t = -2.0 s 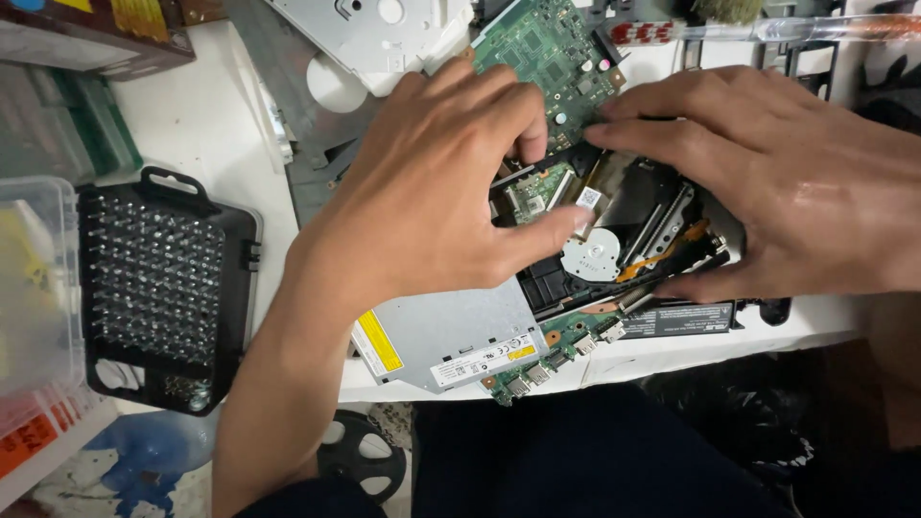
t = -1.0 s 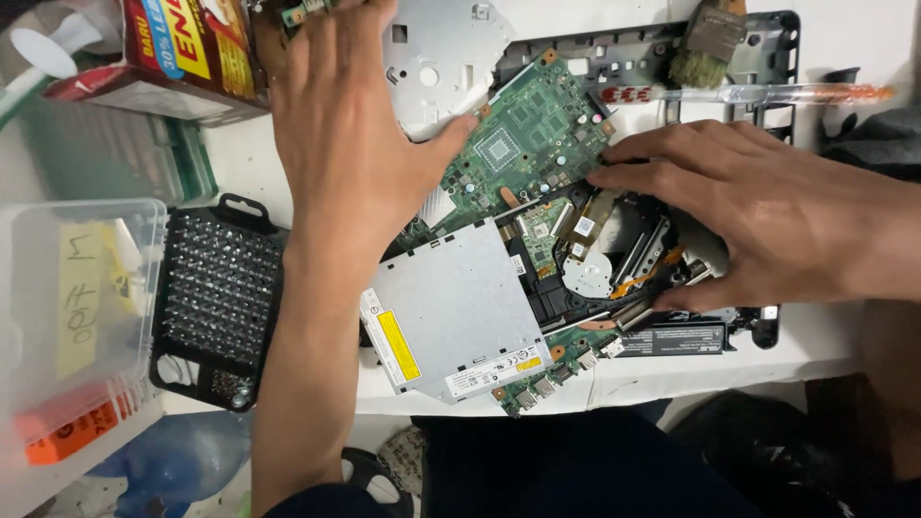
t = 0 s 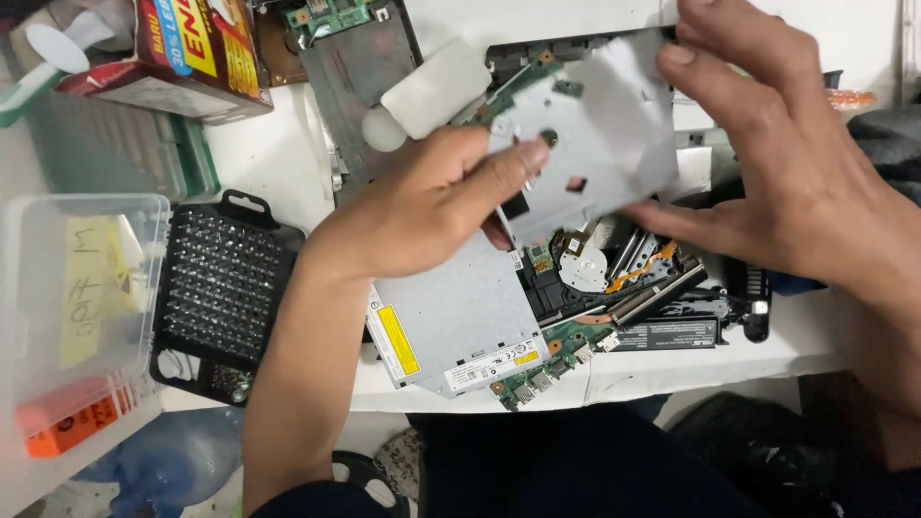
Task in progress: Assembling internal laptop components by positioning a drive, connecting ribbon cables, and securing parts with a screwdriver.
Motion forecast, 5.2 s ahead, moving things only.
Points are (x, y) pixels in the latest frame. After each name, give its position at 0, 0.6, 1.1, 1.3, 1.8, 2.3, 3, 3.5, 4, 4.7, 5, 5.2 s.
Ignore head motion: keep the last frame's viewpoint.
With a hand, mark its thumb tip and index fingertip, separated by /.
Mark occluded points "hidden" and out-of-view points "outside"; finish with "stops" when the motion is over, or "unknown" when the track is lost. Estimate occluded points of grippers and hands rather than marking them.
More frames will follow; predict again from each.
silver metal cover plate with holes: (590, 137) (639, 165) (596, 149) (604, 193) (599, 240) (614, 228) (581, 238) (585, 235) (589, 236) (591, 234) (596, 233) (597, 238)
left hand: (544, 157)/(519, 210) (570, 218)/(552, 244) (541, 152)/(556, 96) (548, 186)/(568, 133) (534, 160)/(547, 158) (511, 155)/(516, 174) (537, 218)/(521, 179) (532, 215)/(520, 206) (538, 210)/(520, 205) (554, 245)/(518, 201) (559, 241)/(518, 206) (580, 260)/(535, 231)
right hand: (622, 200)/(677, 58) (682, 189)/(696, 83) (648, 270)/(624, 170) (645, 258)/(619, 163) (666, 300)/(599, 198) (672, 290)/(617, 181) (644, 296)/(587, 205) (644, 300)/(586, 212) (656, 296)/(595, 222) (661, 294)/(594, 219) (672, 293)/(605, 212) (671, 299)/(608, 217)

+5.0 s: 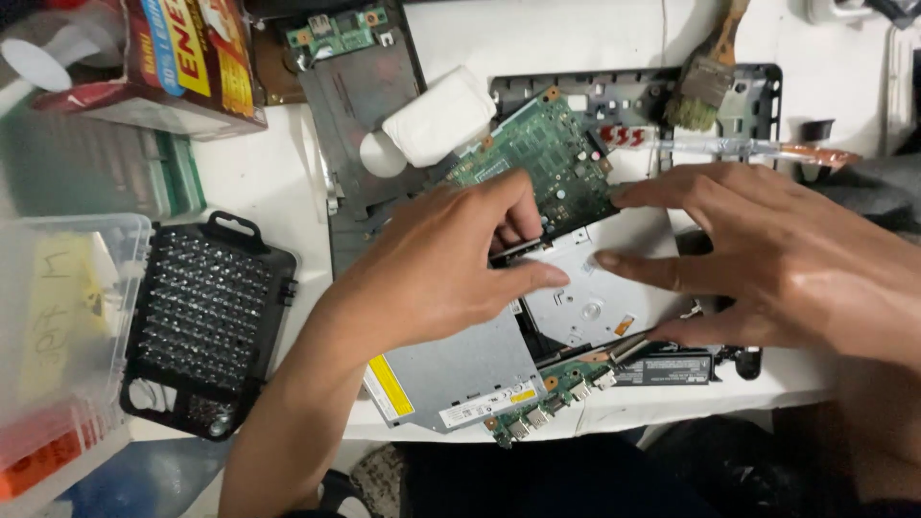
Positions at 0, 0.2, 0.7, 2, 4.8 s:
silver metal cover plate with holes: (602, 279) (603, 285) (605, 291) (609, 298) (596, 287)
left hand: (563, 284)/(523, 247) (585, 306)/(539, 272) (582, 312)/(498, 287) (578, 343)/(531, 328) (564, 273)/(504, 284)
right hand: (671, 336)/(608, 256) (671, 343)/(613, 263) (682, 333)/(649, 134) (651, 252)/(739, 274) unknown

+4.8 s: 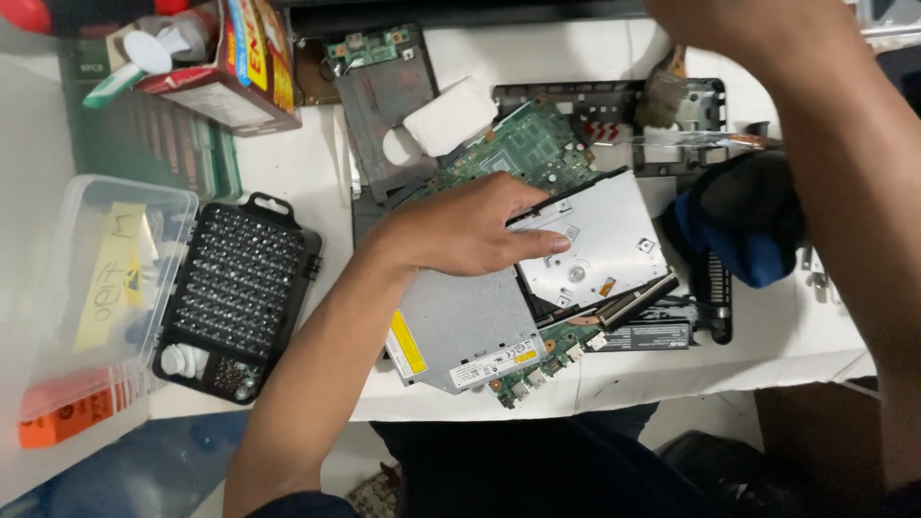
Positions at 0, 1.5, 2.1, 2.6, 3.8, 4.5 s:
left hand: (563, 231)/(512, 244) (571, 239)/(506, 230) (568, 240)/(510, 236) (568, 243)/(509, 236) (569, 246)/(518, 247) (568, 245)/(533, 249)

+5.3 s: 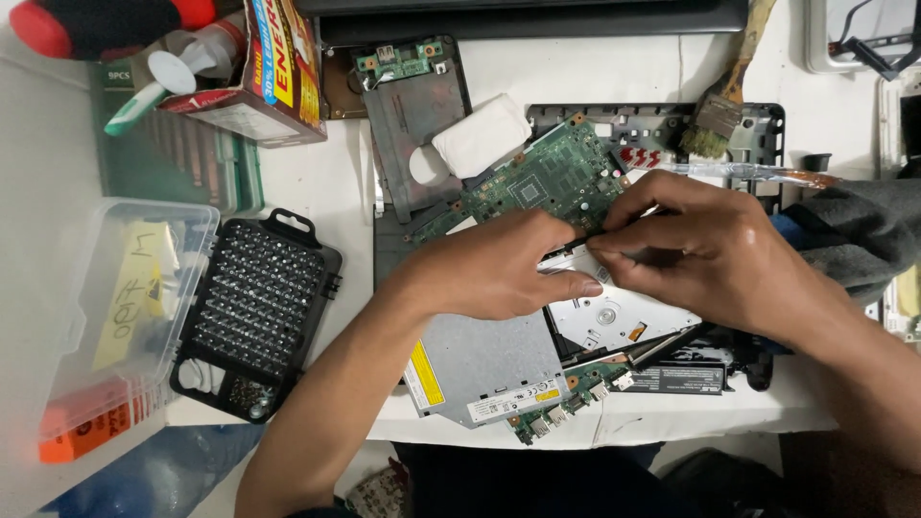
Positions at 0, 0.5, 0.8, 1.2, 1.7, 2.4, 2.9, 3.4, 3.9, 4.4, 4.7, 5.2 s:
dark gray and blue cloth: (856, 235) (856, 235) (856, 235) (856, 235) (856, 235) (856, 235) (856, 235) (856, 235) (856, 235) (856, 235) (856, 235) (837, 287)
left hand: (599, 289)/(558, 285) (598, 290)/(551, 285) (598, 290)/(553, 284) (597, 294)/(582, 279) (600, 296)/(562, 290) (602, 298)/(567, 293) (604, 298)/(555, 295) (607, 301)/(551, 291) (601, 278)/(543, 282) (601, 277)/(545, 291) (597, 274)/(530, 271) (599, 271)/(529, 261)
right hand: (605, 266)/(594, 250) (602, 260)/(592, 243) (603, 261)/(592, 244) (604, 254)/(592, 227) (605, 251)/(589, 242) (609, 253)/(592, 238) (607, 252)/(592, 244) (606, 253)/(592, 246) (606, 250)/(593, 244) (616, 245)/(591, 242) (715, 214)/(706, 239) (800, 263)/(805, 230)

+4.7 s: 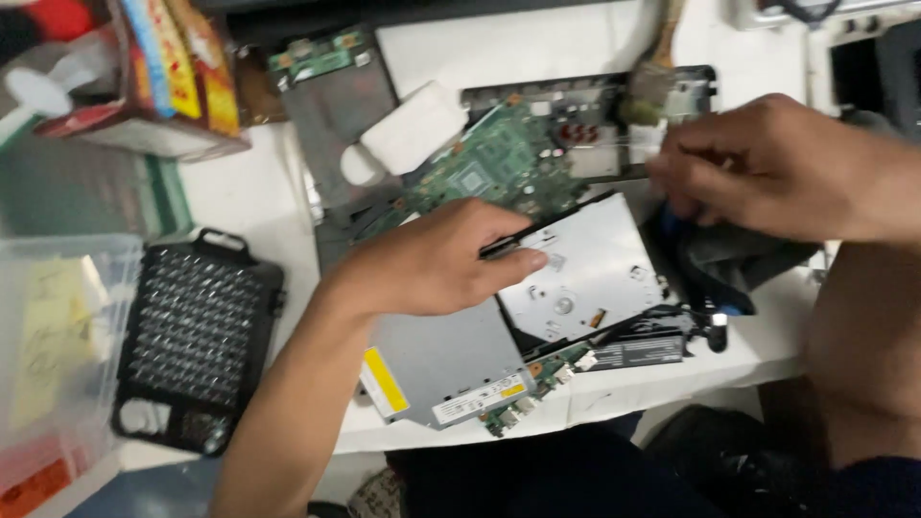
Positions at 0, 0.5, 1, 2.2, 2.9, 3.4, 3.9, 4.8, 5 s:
dark gray and blue cloth: (741, 255) (783, 240) (796, 193) stops
left hand: (546, 255)/(476, 261) (548, 252)/(474, 250) (554, 254)/(481, 255) (562, 279)/(505, 279) (552, 271)/(488, 270) (553, 277)/(476, 261) (550, 272)/(492, 268) (549, 276)/(474, 256) (551, 275)/(478, 258)
right hand: (656, 180)/(652, 206) (744, 220)/(748, 186) (639, 303)/(642, 192) (618, 325)/(611, 229) (559, 241)/(539, 218) (535, 234)/(536, 227) (547, 231)/(542, 219) (550, 246)/(547, 238) (548, 250)/(541, 239)

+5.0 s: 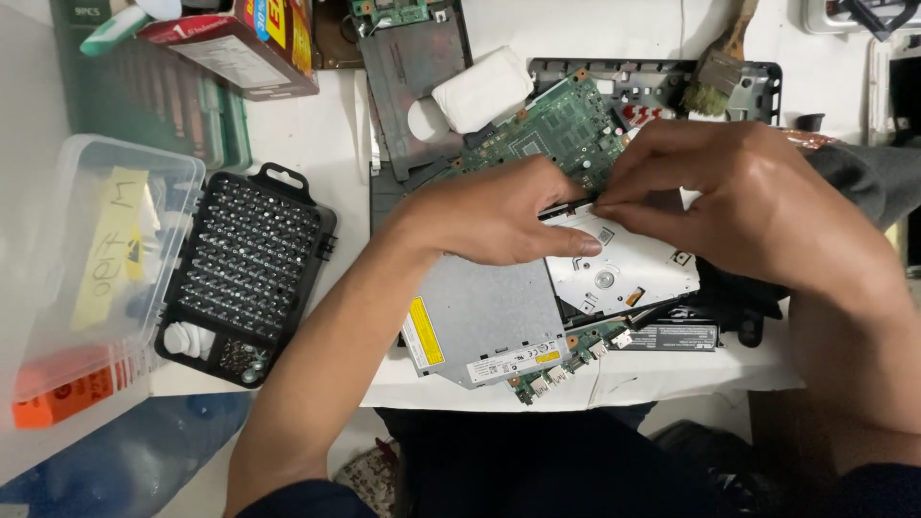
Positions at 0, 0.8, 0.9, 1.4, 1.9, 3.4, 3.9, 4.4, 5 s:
right hand: (609, 218)/(602, 208) (602, 213)/(605, 206) (603, 211)/(606, 206) (601, 211)/(606, 213) (605, 207)/(600, 207) (610, 206)/(607, 204) (618, 209)/(608, 206) (605, 214)/(598, 208) (607, 211)/(584, 202)

